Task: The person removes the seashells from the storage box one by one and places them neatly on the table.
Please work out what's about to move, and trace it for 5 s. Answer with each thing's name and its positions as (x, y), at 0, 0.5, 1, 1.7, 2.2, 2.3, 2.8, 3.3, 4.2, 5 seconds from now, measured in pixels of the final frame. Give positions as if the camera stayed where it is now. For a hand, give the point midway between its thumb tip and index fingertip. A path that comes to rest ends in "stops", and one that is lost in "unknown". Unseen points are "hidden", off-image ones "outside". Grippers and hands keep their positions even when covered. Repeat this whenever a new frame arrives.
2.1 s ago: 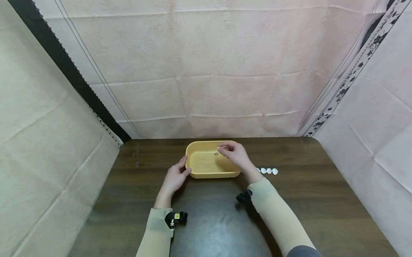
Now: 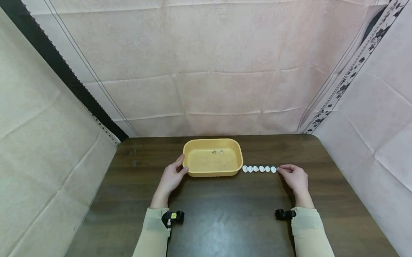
right hand: (278, 168) (277, 170) (277, 169) (276, 159) (230, 153) (224, 153) (219, 152) (215, 154) stops

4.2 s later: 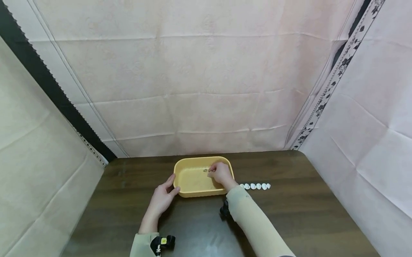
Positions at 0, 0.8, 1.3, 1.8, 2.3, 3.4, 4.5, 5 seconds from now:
tiny white seashell: (209, 171) (208, 171) (209, 171) (209, 170) (208, 170) (211, 160) (262, 175) (276, 179)
right hand: (207, 174) (207, 173) (208, 172) (207, 171) (207, 170) (209, 162) (260, 173) (274, 179)

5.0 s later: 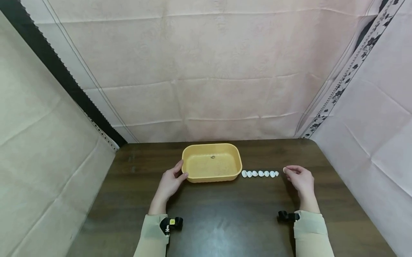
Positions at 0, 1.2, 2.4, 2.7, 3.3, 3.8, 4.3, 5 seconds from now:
right hand: (283, 169) (281, 173) (283, 167) (260, 156) (211, 157) stops

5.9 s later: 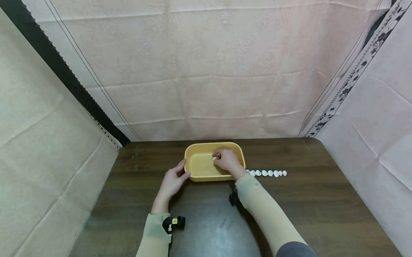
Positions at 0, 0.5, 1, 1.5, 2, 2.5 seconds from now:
small dark-patterned seashell: (214, 158) (214, 158) (214, 149) (251, 150) (291, 167) hidden
right hand: (212, 159) (213, 160) (213, 151) (250, 151) (289, 166) unknown

